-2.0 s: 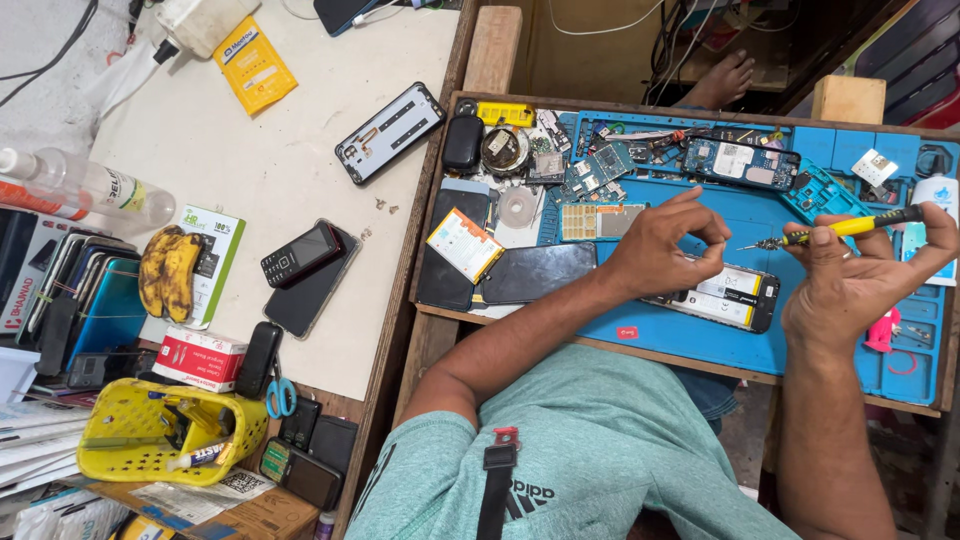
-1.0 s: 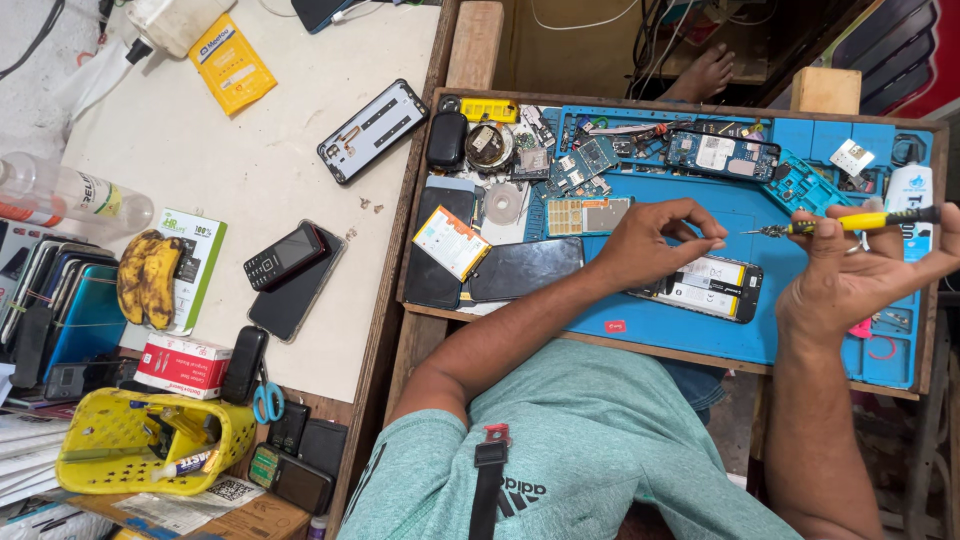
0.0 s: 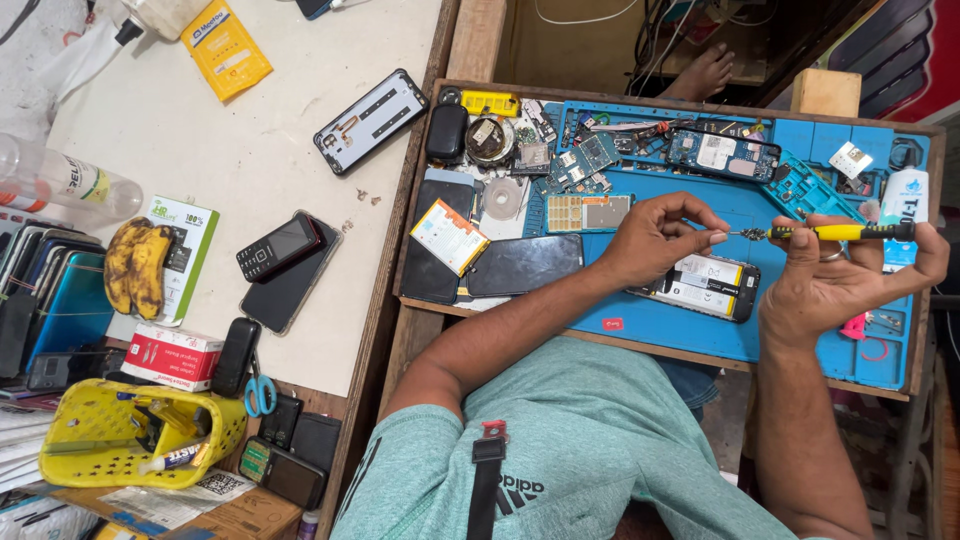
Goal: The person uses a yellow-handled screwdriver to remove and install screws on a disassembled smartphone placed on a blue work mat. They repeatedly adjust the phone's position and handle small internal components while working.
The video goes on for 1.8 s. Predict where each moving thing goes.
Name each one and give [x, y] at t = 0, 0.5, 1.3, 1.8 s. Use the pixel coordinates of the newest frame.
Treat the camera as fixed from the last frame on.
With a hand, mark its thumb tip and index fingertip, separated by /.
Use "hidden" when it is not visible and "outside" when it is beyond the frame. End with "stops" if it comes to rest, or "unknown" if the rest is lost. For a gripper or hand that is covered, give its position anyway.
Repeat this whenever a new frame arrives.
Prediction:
left hand: [716, 238]/[714, 226] [719, 235]/[717, 223] [722, 245]/[730, 222] [726, 242]/[732, 236]
right hand: [803, 233]/[904, 236] [804, 234]/[904, 241] [810, 232]/[917, 248] [813, 236]/[926, 243]

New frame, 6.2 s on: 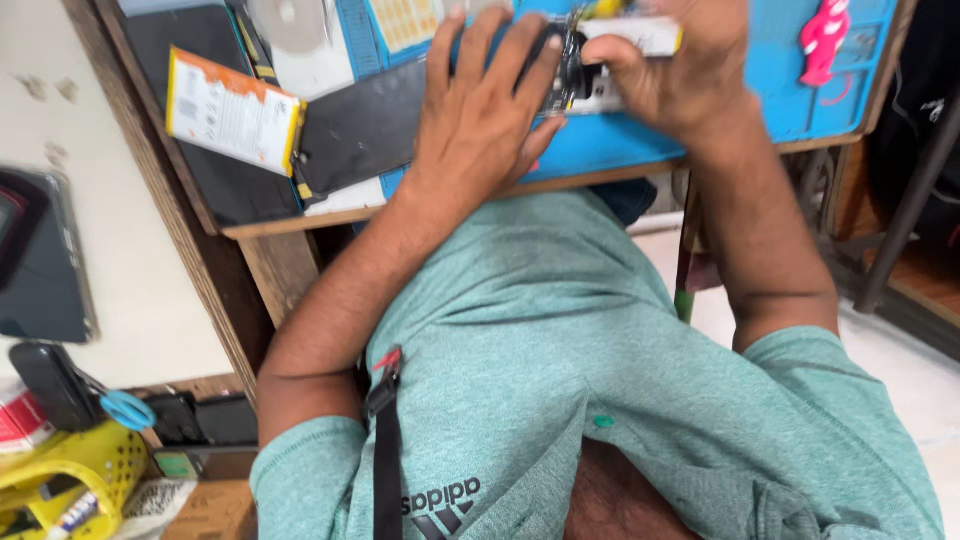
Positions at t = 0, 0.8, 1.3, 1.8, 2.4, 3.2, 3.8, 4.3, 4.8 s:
yellow-handled screwdriver: [603, 9] outside outside outside outside outside outside outside outside
disassembled smartphone with exposed battery: [600, 72] [595, 66] [603, 60] [599, 52] [598, 55] [595, 52] [593, 51] [590, 53] [586, 55]
right hand: [610, 25]/outside [584, 29]/outside [587, 13]/outside [584, 8]/outside outside stops

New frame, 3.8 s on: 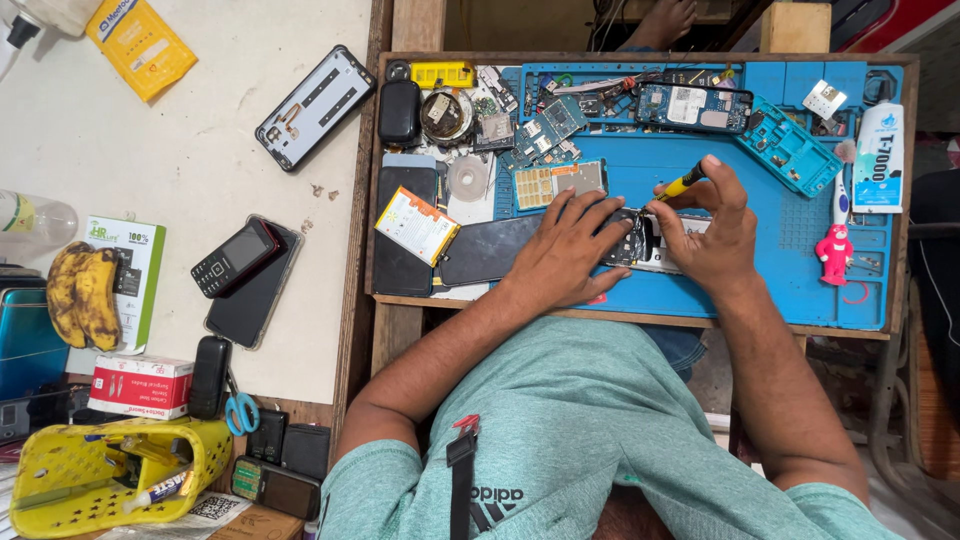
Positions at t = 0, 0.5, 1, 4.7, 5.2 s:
yellow-handled screwdriver: [677, 187] [674, 188] [670, 190] hidden [763, 160]
left hand: [626, 279]/[625, 225] [624, 278]/[625, 223] [623, 279]/[625, 226] [702, 518]/[767, 428] [660, 501]/[757, 447]
right hand: [651, 202]/[707, 159] [651, 203]/[706, 162] [649, 206]/[703, 164] [746, 203]/[760, 196] [729, 177]/[822, 138]

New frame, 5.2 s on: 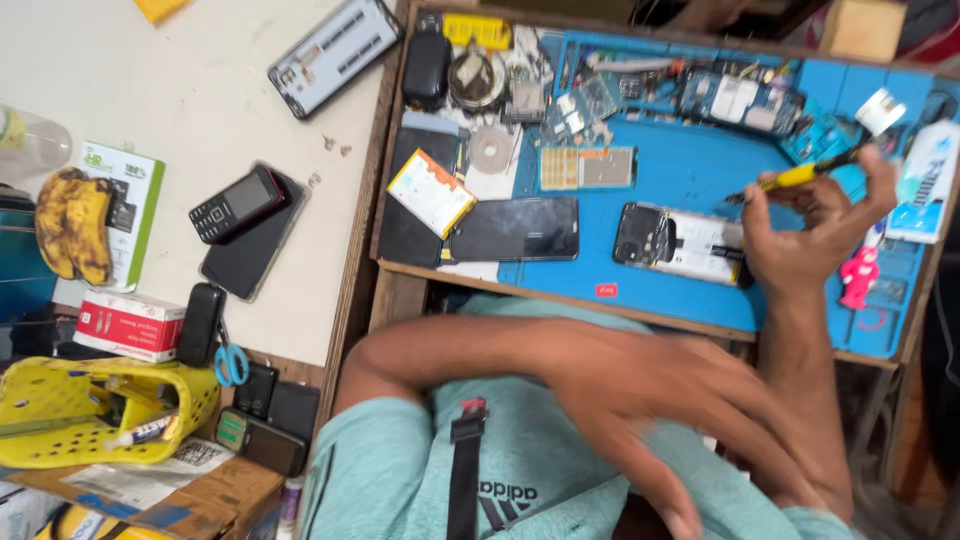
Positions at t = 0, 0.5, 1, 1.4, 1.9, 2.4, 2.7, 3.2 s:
yellow-handled screwdriver: [794, 177] [798, 177] [816, 174] [819, 180] [763, 209] [738, 220] [746, 202] [791, 177]
black smartphone with blue back: [514, 229] [533, 236] [561, 224] [459, 154] [343, 240] [277, 289] [297, 287] [228, 222]
left hand: [659, 513]/[764, 469] [516, 277]/[526, 201] [543, 264]/[544, 194] [453, 182]/[493, 137] [441, 211]/[420, 211] [288, 282]/[258, 283] [320, 275]/[274, 256] [273, 240]/[214, 214]
right hand: [755, 190]/[859, 161] [760, 187]/[857, 159] [788, 186]/[875, 152] [793, 205]/[881, 187] [773, 211]/[758, 208] [750, 225]/[736, 220] [734, 216]/[727, 213] [767, 195]/[852, 157]

